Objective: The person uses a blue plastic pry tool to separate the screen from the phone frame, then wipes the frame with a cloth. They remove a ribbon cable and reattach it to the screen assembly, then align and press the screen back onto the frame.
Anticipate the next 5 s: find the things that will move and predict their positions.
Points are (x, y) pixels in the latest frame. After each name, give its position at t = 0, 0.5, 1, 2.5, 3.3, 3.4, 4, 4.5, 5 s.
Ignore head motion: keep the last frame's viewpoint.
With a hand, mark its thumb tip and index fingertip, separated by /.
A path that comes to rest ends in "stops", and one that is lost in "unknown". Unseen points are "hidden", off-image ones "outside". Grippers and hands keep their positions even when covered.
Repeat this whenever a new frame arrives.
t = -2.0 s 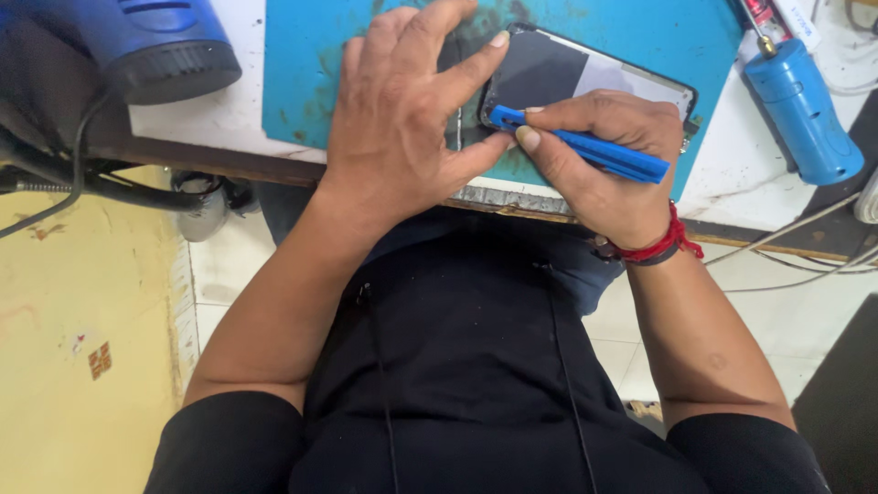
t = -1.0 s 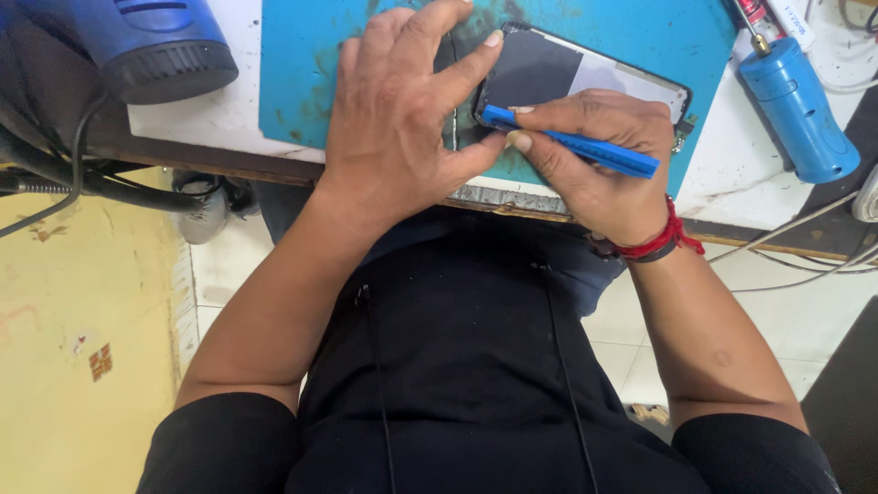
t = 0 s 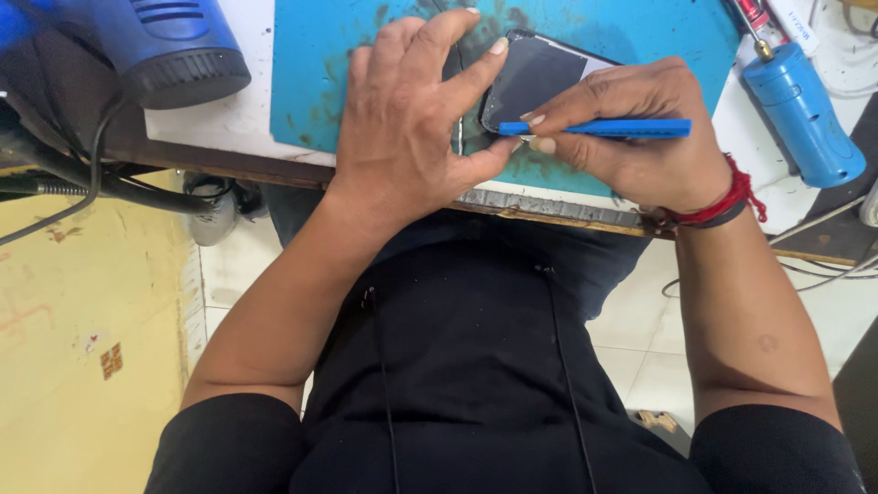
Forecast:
blue utility knife: (595, 129) (583, 117) (613, 114) (619, 87) (608, 126) (632, 128) (700, 40) outside outside
black and silver phone frame: (587, 100) (585, 98) (586, 102) (584, 109) (586, 121) (583, 126) (580, 120) (566, 102) (539, 122)
left hand: (498, 143)/(498, 51) (497, 144)/(491, 55) (500, 144)/(495, 55) (490, 127)/(459, 131) (491, 110)/(473, 105) (491, 109)/(474, 105) (503, 146)/(483, 140) (429, 134)/(453, 175) (459, 96)/(460, 27)
right hand: (544, 150)/(540, 130) (525, 138)/(527, 115) (565, 145)/(558, 125) (565, 111)/(574, 97) (576, 180)/(563, 155) (603, 179)/(587, 155) (574, 193)/(624, 79) (575, 155)/(589, 111) (549, 193)/(567, 112)

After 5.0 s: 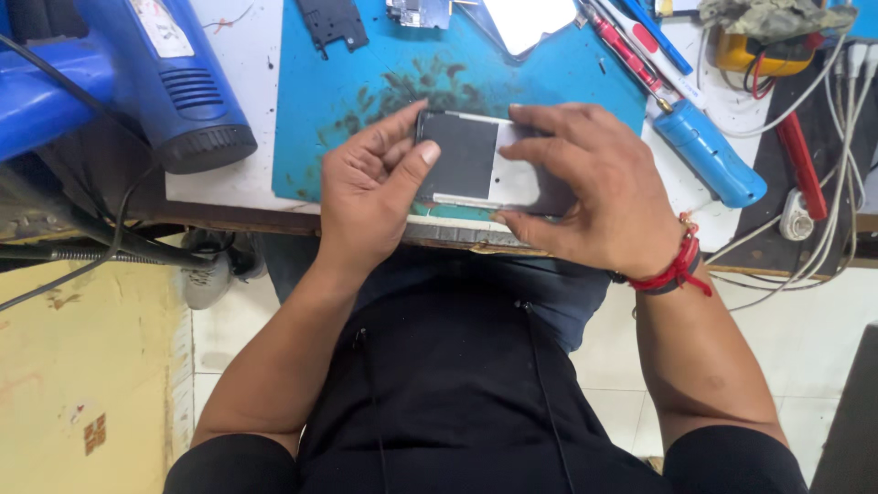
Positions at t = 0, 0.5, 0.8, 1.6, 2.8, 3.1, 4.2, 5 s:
black and silver phone frame: (497, 165) (484, 157) (525, 134) stops
phone screen with orange ribbon cable: (528, 16) (528, 16) (528, 16) outside (503, 187) (497, 212) (512, 234) (531, 236)
left hand: (429, 145)/(426, 96) (391, 94)/(379, 128) (379, 108)/(383, 119) (424, 79)/(418, 67) (504, 112)/(527, 73) (522, 155)/(532, 127) (537, 129)/(555, 129) (557, 153)/(571, 162)
right hand: (508, 218)/(512, 153) (497, 209)/(504, 152) (502, 71)/(543, 21) (487, 31)/outside (581, 145)/(603, 60) (565, 169)/(560, 96) (585, 126)/(617, 77) (574, 163)/(626, 137)

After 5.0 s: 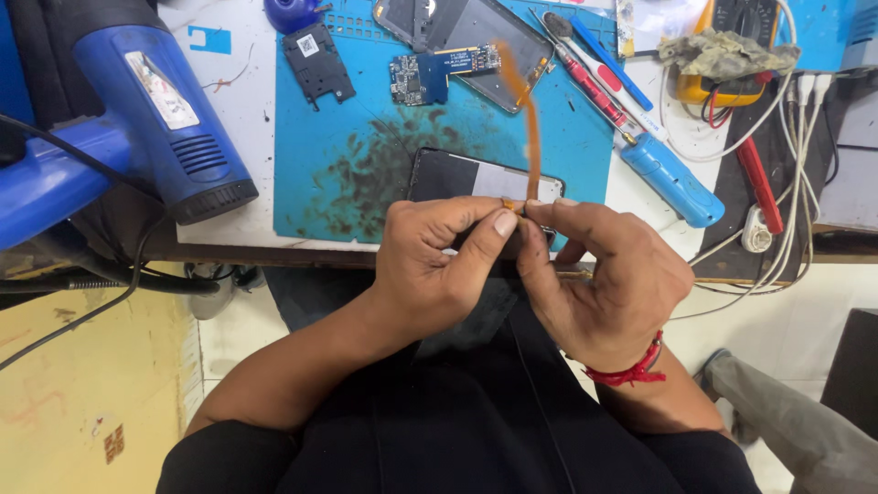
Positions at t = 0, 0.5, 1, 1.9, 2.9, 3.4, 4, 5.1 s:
left hand: (507, 213)/(523, 217) (508, 221)/(520, 223) (509, 222)/(523, 222) (504, 219)/(519, 214) (486, 255)/(505, 248) (488, 260)/(507, 255) (477, 270)/(497, 259) (501, 271)/(508, 260)
right hand: (524, 220)/(562, 205) (532, 223)/(570, 230) (526, 230)/(565, 218) (618, 193)/(672, 193) (513, 244)/(518, 229) (508, 264)/(508, 237) (509, 264)/(499, 244) (560, 249)/(534, 247)

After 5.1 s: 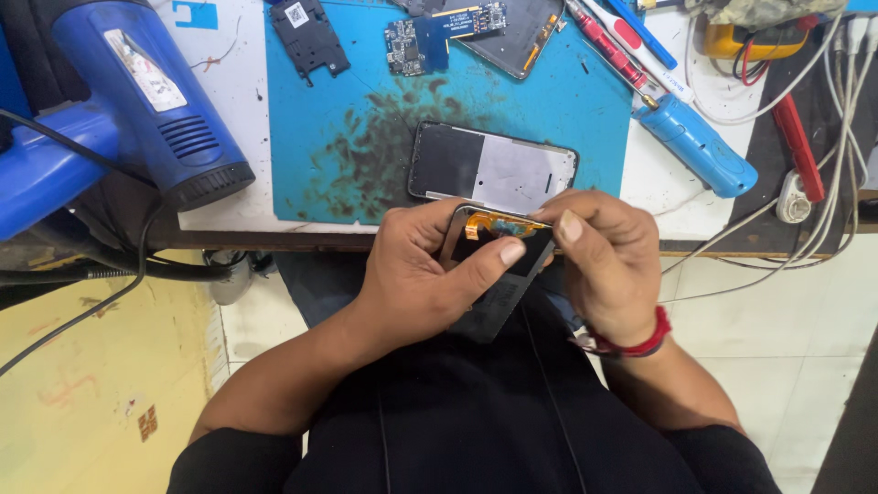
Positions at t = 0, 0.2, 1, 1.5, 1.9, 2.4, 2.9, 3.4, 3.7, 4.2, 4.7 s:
blue utility knife: (641, 29) (641, 29) (641, 29) (641, 29) (625, 14) (629, 95) (545, 230) (555, 193) (553, 195) (559, 201) (557, 219)
phone screen with orange ribbon cable: (494, 274) (495, 281) (518, 288) (505, 275) (442, 224) (406, 175) (430, 155) (430, 164) (430, 168) (432, 174) (434, 184)
left hand: (510, 247)/(517, 235) (520, 256)/(526, 253) (543, 270)/(520, 278) (516, 244)/(535, 232) (438, 193)/(464, 152) (435, 161)/(439, 105) (456, 148)/(466, 86) (460, 158)/(496, 99) (469, 153)/(493, 102) (475, 160)/(496, 104) (474, 174)/(496, 119)
right hand: (575, 222)/(547, 220) (555, 226)/(550, 237) (582, 190)/(561, 222) (579, 209)/(568, 208) (635, 37)/(648, 12) (654, 95)/(624, 85) (576, 214)/(541, 206) (551, 201)/(561, 191) (543, 213)/(553, 199) (543, 217)/(554, 210) (543, 219)/(566, 208)

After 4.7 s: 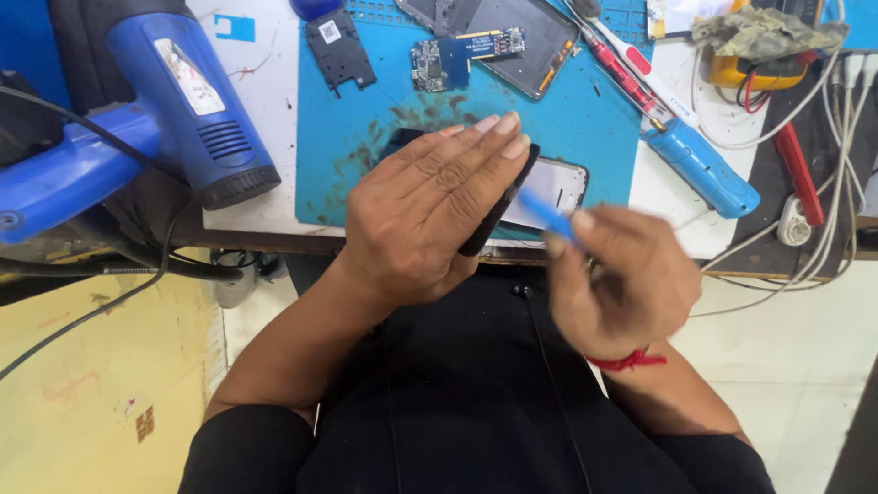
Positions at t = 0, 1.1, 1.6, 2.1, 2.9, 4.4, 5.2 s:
blue utility knife: (571, 231) (582, 227) (595, 222) (582, 233) (676, 286) (628, 288) (627, 292)
phone screen with orange ribbon cable: (458, 192) (456, 203) (460, 203) (458, 201) (444, 327) (464, 345) (465, 353)
left hand: (495, 185)/(520, 135) (488, 201)/(520, 154) (493, 203)/(523, 152) (493, 206)/(519, 149) (503, 296)/(509, 306) (517, 334)/(484, 344) (518, 344)/(477, 353)
right hand: (556, 230)/(580, 220) (567, 228)/(593, 219) (585, 223)/(609, 215) (560, 244)/(578, 234) (683, 314)/(667, 254) (561, 300)/(555, 289) (561, 310)/(558, 304)

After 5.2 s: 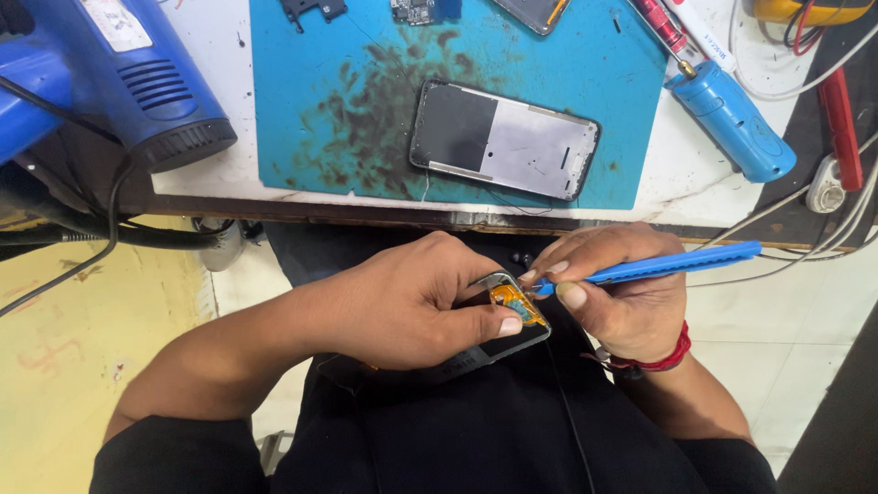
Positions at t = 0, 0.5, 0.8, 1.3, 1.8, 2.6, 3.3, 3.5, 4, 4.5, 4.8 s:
blue utility knife: (648, 269) (650, 268) (655, 270) (664, 267) (667, 261) (787, 23) stops
phone screen with orange ribbon cable: (453, 336) (457, 339) (462, 341) (461, 339) (459, 334) (441, 277) (447, 257) (447, 260) (447, 262) (446, 258) (452, 254)
left hand: (514, 327)/(467, 335) (515, 332)/(463, 336) (517, 336)/(466, 337) (518, 333)/(471, 336) (522, 327)/(485, 333) (496, 250)/(506, 253) (492, 229)/(511, 223) (491, 231)/(516, 221) (490, 228)/(508, 223) (495, 213)/(504, 204) (493, 211)/(501, 205)
right hand: (565, 286)/(562, 279) (566, 293)/(564, 286) (569, 299)/(570, 291) (579, 303)/(578, 292) (581, 303)/(579, 294) (523, 236)/(499, 180) (565, 186)/(545, 186) (553, 224)/(555, 190) (550, 235)/(578, 179) (543, 217)/(595, 198) (536, 207)/(593, 214)

